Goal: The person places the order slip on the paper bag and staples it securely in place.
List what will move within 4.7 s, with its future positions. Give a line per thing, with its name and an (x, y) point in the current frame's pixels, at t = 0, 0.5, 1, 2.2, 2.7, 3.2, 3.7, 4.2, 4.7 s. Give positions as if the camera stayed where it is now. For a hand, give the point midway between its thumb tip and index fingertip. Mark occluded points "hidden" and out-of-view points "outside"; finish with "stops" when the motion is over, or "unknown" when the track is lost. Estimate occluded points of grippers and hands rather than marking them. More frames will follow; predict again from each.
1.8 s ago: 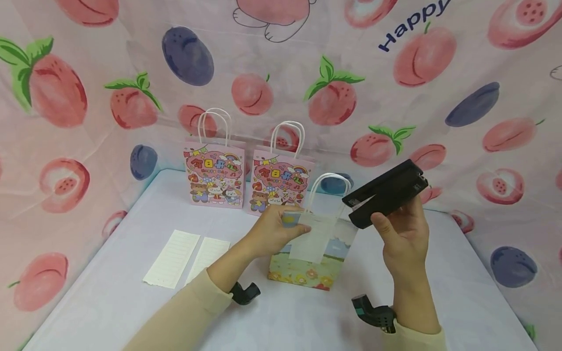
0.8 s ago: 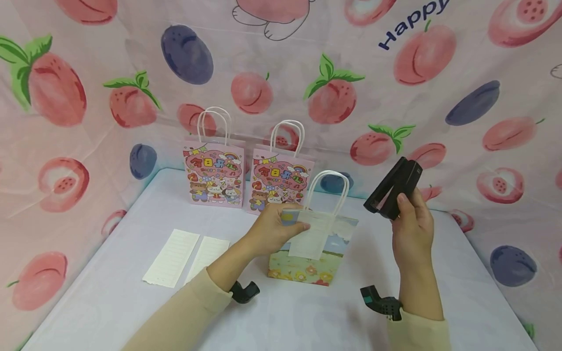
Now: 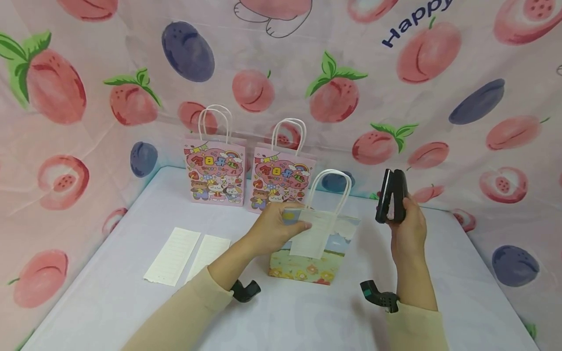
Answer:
black stapler: (392, 196) (388, 202) (382, 208) (369, 224) (368, 227) (369, 228) stops
right hand: (403, 190) (390, 195) (385, 204) (369, 220) (371, 224) unknown

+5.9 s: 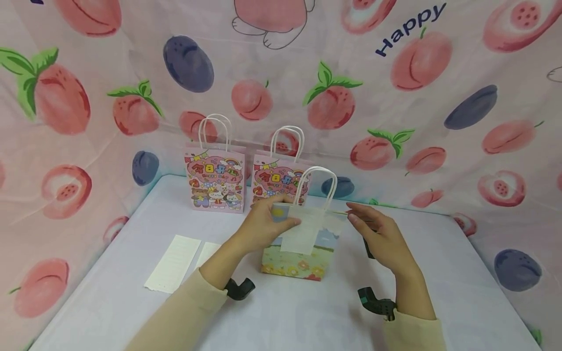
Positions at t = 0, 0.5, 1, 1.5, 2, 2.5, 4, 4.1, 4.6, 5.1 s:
landscape-print paper bag with stapled slip: (301, 241) (300, 241) (300, 241) (307, 240) (312, 239) (322, 235) (345, 222) (346, 221) (345, 209) (349, 207)
left hand: (300, 214) (299, 212) (299, 213) (298, 211) (295, 214) (296, 216) (309, 236) (309, 234) (311, 227) (315, 219)
right hand: (349, 211) (333, 228) (336, 232) (340, 228) (344, 224) (352, 218) (379, 207) (380, 206) (377, 205) (369, 217)

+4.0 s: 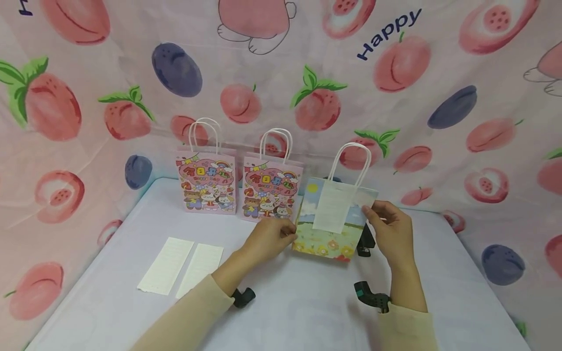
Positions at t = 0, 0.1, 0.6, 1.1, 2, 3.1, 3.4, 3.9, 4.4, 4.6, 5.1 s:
landscape-print paper bag with stapled slip: (333, 220) (334, 220) (333, 209) stops
left hand: (299, 235) (299, 234) (301, 227) (305, 218) (309, 223) (303, 223) (283, 211) (252, 195) (250, 194) (249, 194) (245, 190)
right hand: (365, 206) (367, 204) (364, 204) (357, 216) (353, 215) (367, 205) (362, 200) (314, 204) (295, 205) (293, 205) (298, 208)

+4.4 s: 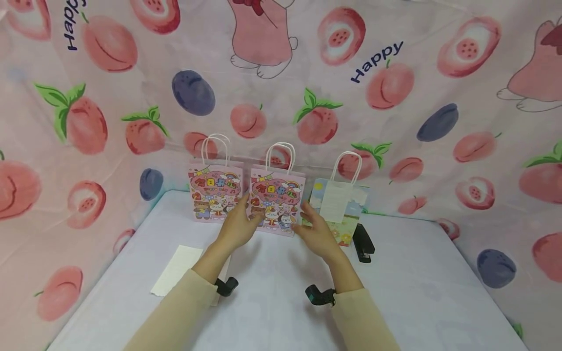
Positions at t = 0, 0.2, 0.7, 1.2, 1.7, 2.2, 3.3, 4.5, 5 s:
pink cartoon paper bag: (276, 202) (275, 202) (277, 205) (286, 215) (293, 226) (300, 234) (299, 243) (298, 251) (298, 249)
left hand: (257, 202) (255, 202) (252, 198) (259, 206) (265, 215) (270, 225) (277, 218) (275, 227) (270, 224)
right hand: (298, 211) (296, 211) (301, 214) (315, 217) (327, 216) (333, 216) (327, 222) (328, 230) (328, 230)

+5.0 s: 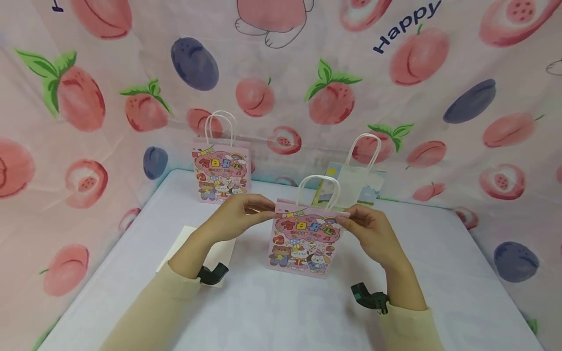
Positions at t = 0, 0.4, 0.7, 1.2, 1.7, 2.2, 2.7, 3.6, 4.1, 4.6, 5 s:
white order slip: (219, 258) (219, 258) (219, 258) (219, 258) (219, 258) (219, 259) (222, 264) (257, 250) (283, 238) (292, 234) (299, 235)
left hand: (277, 212) (258, 218) (243, 232) (221, 241) (222, 243) (223, 237) (226, 234) (246, 229) (270, 220) (280, 207) (290, 204)

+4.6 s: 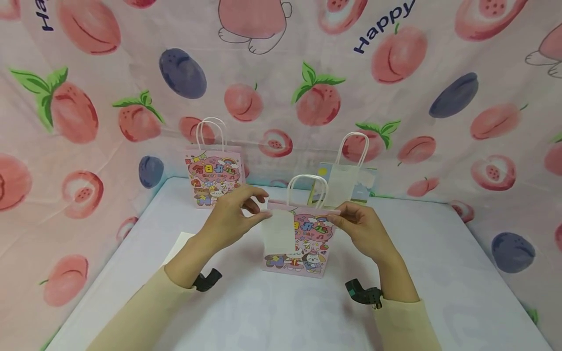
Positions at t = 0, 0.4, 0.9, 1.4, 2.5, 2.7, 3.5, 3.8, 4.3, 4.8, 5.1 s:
white order slip: (279, 232) (286, 232) (293, 233) (297, 233) stops
left hand: (271, 208) (281, 204) (292, 204) (296, 201) (295, 200) (295, 203) (300, 212) (300, 211) (294, 211) stops
right hand: (331, 219) (331, 219) (330, 219) (330, 220) (314, 214) (314, 214) (314, 214) (314, 213) (315, 214) (325, 207) (359, 195)

